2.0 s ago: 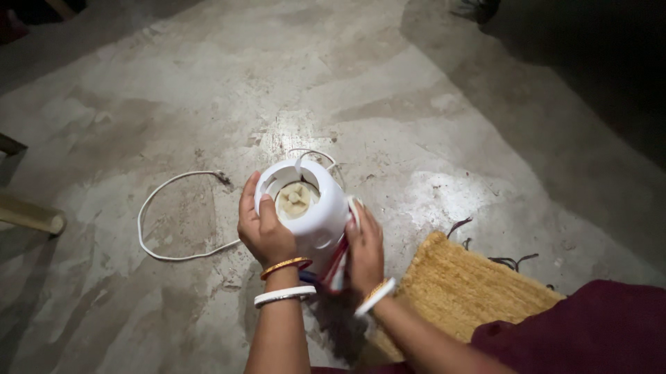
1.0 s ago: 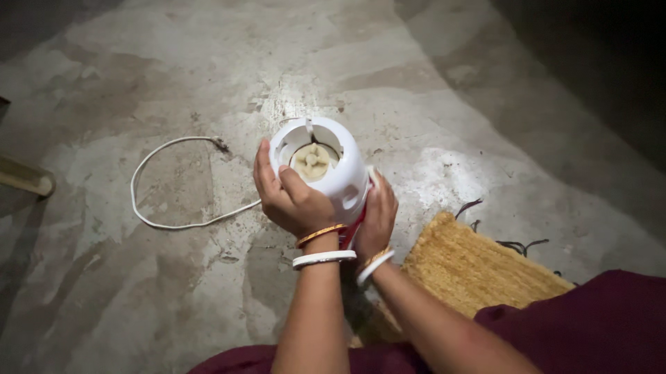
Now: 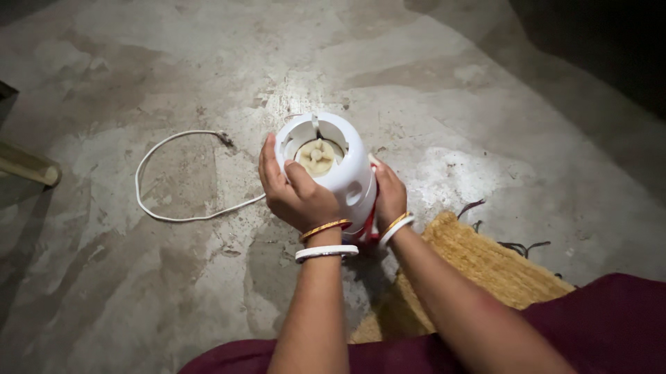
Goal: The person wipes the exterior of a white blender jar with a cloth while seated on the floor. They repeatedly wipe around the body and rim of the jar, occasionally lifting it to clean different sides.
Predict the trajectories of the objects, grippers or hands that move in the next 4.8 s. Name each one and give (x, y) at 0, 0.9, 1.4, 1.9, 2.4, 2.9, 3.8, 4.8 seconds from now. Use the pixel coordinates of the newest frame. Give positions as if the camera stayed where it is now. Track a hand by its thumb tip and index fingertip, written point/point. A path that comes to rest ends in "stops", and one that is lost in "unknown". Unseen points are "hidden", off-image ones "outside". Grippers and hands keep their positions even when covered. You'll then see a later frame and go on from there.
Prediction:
red and white cloth: (370, 216) (364, 234) (375, 223) (365, 244) (360, 272) (284, 232) (302, 222) (334, 230)
left hand: (288, 163)/(271, 135) (288, 162)/(272, 135) (291, 162)/(274, 134) (288, 164)/(273, 139) (325, 254)/(315, 235) (242, 212)/(244, 199) (257, 170)/(270, 162) (282, 197)/(284, 182)
right hand: (381, 165)/(369, 155) (383, 203)/(380, 187) (386, 178)/(373, 175) (374, 227)/(371, 215) (373, 262)/(352, 238) (347, 157)/(338, 141) (342, 132)/(334, 111) (338, 111)/(329, 103)

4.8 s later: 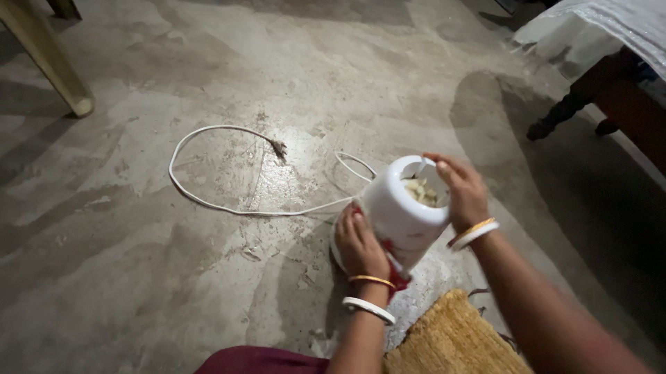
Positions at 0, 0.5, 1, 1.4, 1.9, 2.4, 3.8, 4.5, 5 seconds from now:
red and white cloth: (389, 260) (409, 220) (384, 247) (399, 216) (384, 233) (392, 235) (394, 243) (377, 246) (375, 235)
left hand: (356, 214)/(352, 202) (396, 181)/(389, 162) (360, 196)/(360, 187) (397, 195)/(379, 174) (376, 209)/(362, 194) (371, 198)/(364, 183) (387, 234)/(356, 222) (359, 222)/(345, 209) (358, 207)/(357, 193)

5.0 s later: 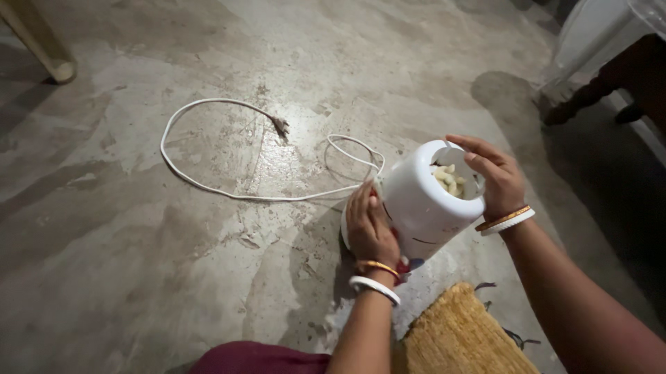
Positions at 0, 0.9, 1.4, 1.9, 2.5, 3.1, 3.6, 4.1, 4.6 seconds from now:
red and white cloth: (387, 229) (392, 241) (415, 261) (409, 260) (411, 245) (400, 262) (385, 231) (399, 241) (371, 226)
left hand: (371, 199)/(370, 183) (377, 230)/(357, 213) (379, 237)/(356, 233) (379, 237)/(357, 232) (401, 228)/(367, 213) (365, 219)/(359, 213) (367, 209)/(359, 191) (374, 197)/(374, 182) (352, 193)/(356, 186)

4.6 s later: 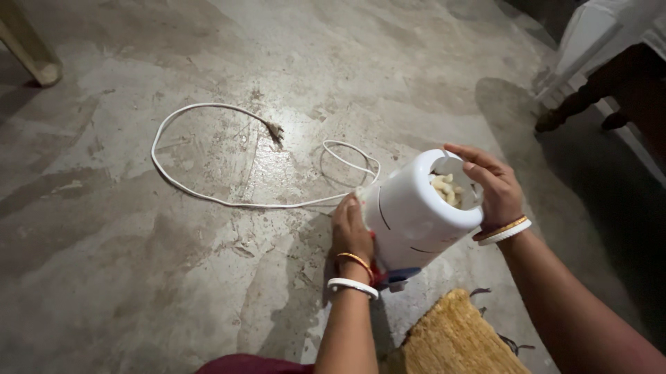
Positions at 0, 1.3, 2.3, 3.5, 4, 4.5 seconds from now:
red and white cloth: (368, 237) (400, 239) (409, 244) (396, 264) (396, 252) (410, 241)
left hand: (349, 203)/(353, 195) (394, 236)/(375, 211) (429, 236)/(377, 217) (369, 195)/(363, 184) (367, 204)/(361, 192) (393, 202)/(381, 184)
right hand: (466, 166)/(449, 148) (463, 168)/(446, 149) (462, 167)/(446, 148) (464, 162)/(448, 144) (411, 213)/(447, 142) (447, 231)/(439, 150)

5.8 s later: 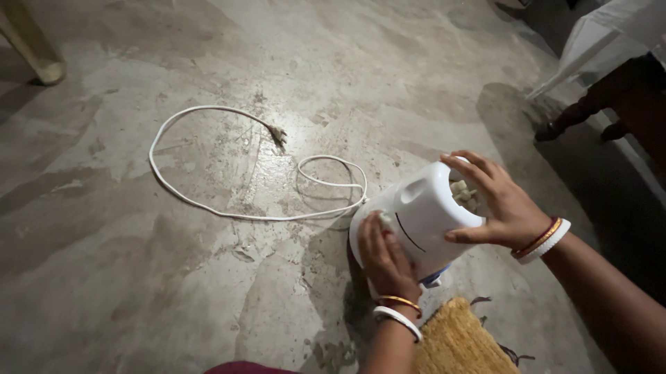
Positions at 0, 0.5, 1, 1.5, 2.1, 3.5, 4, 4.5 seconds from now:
red and white cloth: (387, 224) (377, 231) (365, 231) (420, 291) (396, 290) (366, 231) (398, 258) (364, 228)
left hand: (388, 236)/(376, 214) (384, 236)/(369, 226) (367, 235)/(364, 228) (390, 277)/(380, 273) (366, 266)/(358, 258) (372, 236)/(359, 222) (439, 266)/(385, 254) (379, 226)/(356, 218)
right hand: (449, 241)/(446, 159) (446, 237)/(441, 158) (449, 240)/(444, 161) (449, 239)/(445, 161) (446, 237)/(442, 159) (443, 231)/(439, 155) stops

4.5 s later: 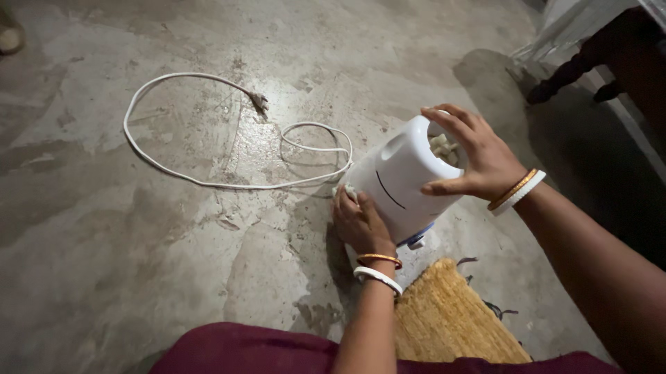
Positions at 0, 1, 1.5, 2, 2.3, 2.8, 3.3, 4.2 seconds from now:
white blender base: (399, 182) (406, 189) (413, 183) (413, 183) (400, 181) (399, 164) (407, 179) (413, 176)
red and white cloth: (349, 195) (374, 260) (395, 279) (499, 234) (487, 193) (474, 171) (493, 166) (490, 164)
left hand: (363, 193)/(341, 185) (345, 195)/(337, 184) (376, 236)/(362, 220) (466, 176)/(458, 162) (420, 102)/(411, 97) (388, 106)/(410, 101) (407, 108)/(419, 100) (411, 107)/(418, 100)
right hand: (427, 195)/(426, 114) (401, 186)/(435, 113) (435, 197)/(463, 144) (497, 226)/(519, 183) (480, 213)/(490, 172) (445, 199)/(447, 169) (492, 186)/(487, 154) (490, 167)/(484, 141)

